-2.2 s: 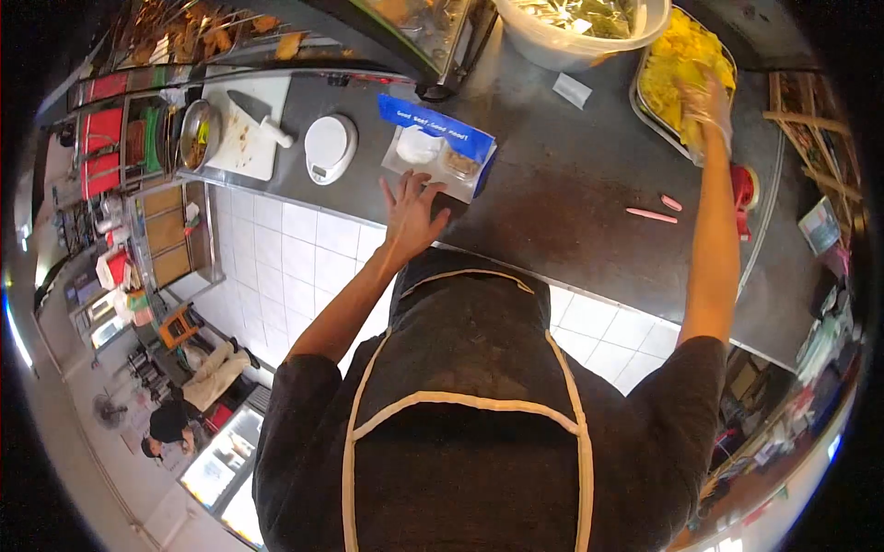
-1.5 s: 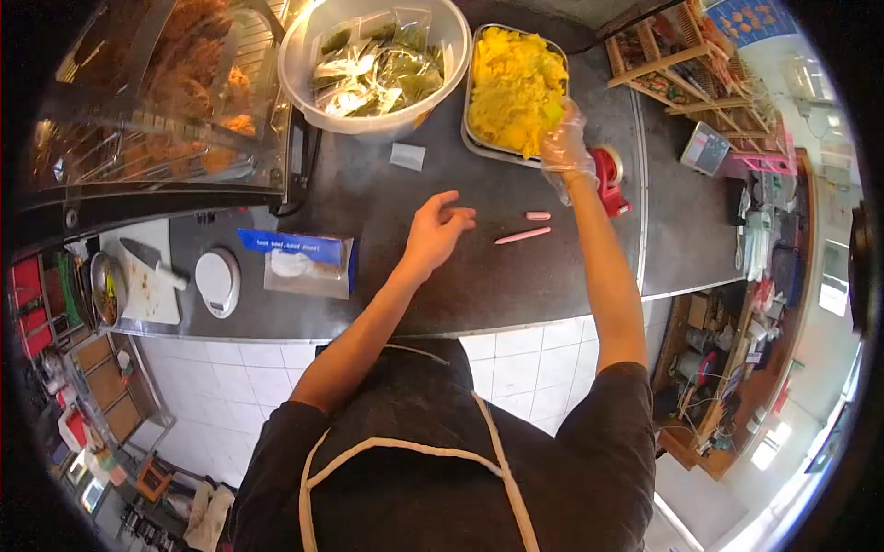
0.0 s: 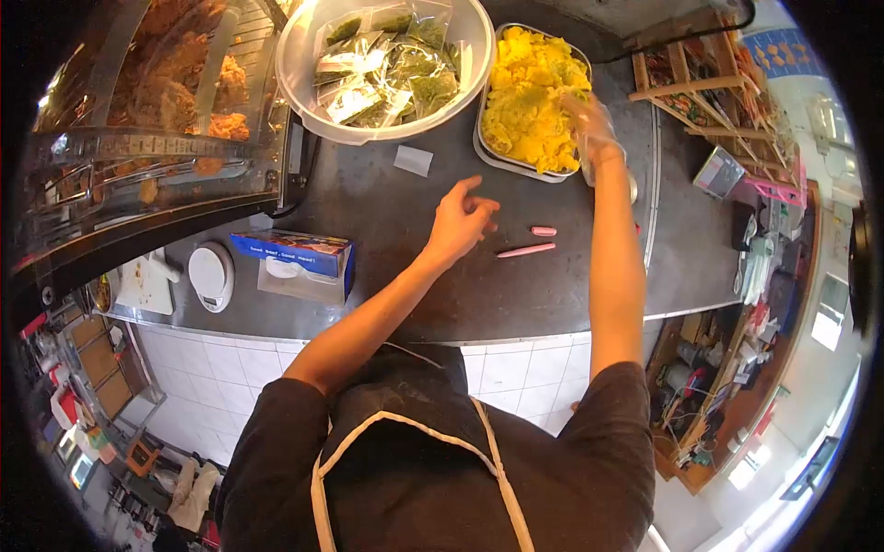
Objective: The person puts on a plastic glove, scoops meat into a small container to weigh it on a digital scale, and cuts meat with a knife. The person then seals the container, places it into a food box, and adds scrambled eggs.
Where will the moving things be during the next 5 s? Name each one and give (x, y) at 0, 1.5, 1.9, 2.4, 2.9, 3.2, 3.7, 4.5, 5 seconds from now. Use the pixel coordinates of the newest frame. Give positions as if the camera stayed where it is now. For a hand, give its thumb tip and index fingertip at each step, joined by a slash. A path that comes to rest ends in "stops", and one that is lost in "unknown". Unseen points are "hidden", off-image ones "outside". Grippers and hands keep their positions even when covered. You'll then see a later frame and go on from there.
lime green plastic scoop: (539, 101) (339, 332) (293, 282) (279, 305) (281, 304) (283, 295) (285, 294) (283, 295) (470, 278)
portion of scrambled eggs: (528, 99) (354, 294) (298, 271) (290, 289) (293, 285) (296, 283) (299, 287) (294, 282) (312, 285)
left hand: (487, 204)/(476, 180) (301, 318)/(293, 304) (290, 321)/(286, 309) (280, 324)/(276, 312) (277, 322)/(274, 309) (275, 319)/(271, 305) (279, 319)/(274, 303) (250, 300)/(241, 287) (264, 288)/(260, 278)
right hand: (567, 96)/(573, 91) (353, 317)/(340, 313) (289, 295)/(297, 265) (298, 318)/(278, 286) (305, 324)/(293, 285) (300, 309)/(284, 273) (299, 309)/(290, 270) (302, 313)/(296, 281) (467, 305)/(478, 266)

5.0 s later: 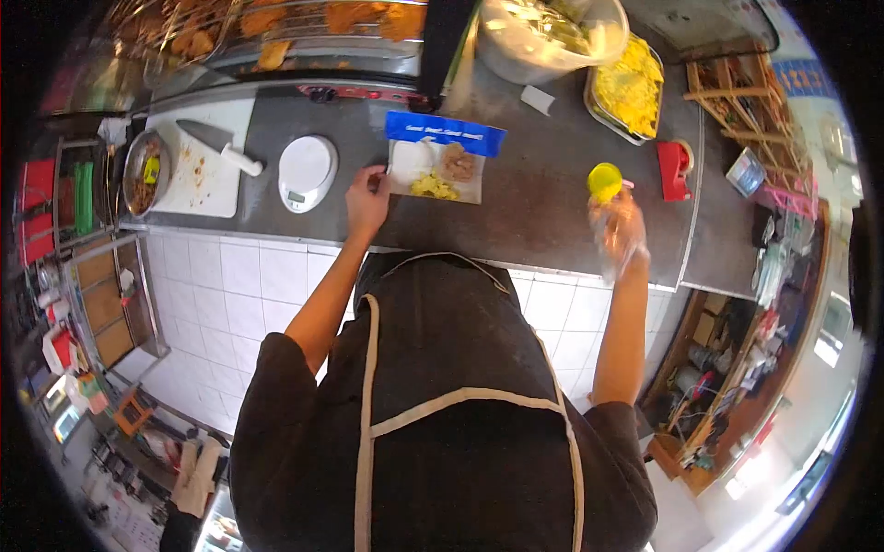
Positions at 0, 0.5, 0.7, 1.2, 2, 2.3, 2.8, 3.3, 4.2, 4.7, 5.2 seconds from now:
lime green plastic scoop: (605, 181) (631, 84) (618, 75) (628, 84) stops
clear packet of seaweed: hidden hidden hidden hidden hidden hidden hidden outside (381, 190) (428, 163) hidden
left hand: (386, 178)/(382, 169) (363, 214)/(357, 206) (360, 251)/(356, 241) (276, 206)/(283, 207) (228, 175)/(239, 175) (216, 216)/(223, 215) (239, 226)/(247, 225) (317, 157)/(326, 156) (362, 186)/(359, 182) (420, 159)/(420, 153) (424, 155)/(429, 144)
right hand: (603, 202)/(606, 177) (641, 93)/(659, 78) (623, 89)/(631, 76) (645, 141)/(653, 127) (573, 179)/(588, 177) outside (548, 1)/outside outside (514, 257)/(509, 255) (508, 267)/(506, 267) (495, 249)/(488, 256)

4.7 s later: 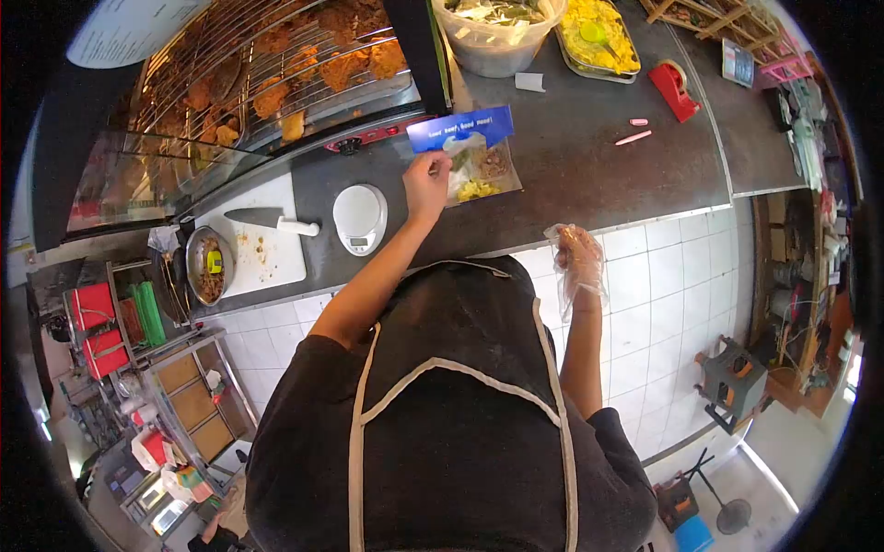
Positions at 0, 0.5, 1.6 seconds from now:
right hand: (564, 229)/(563, 230) (547, 219)/(544, 229) (533, 224)/(534, 226)

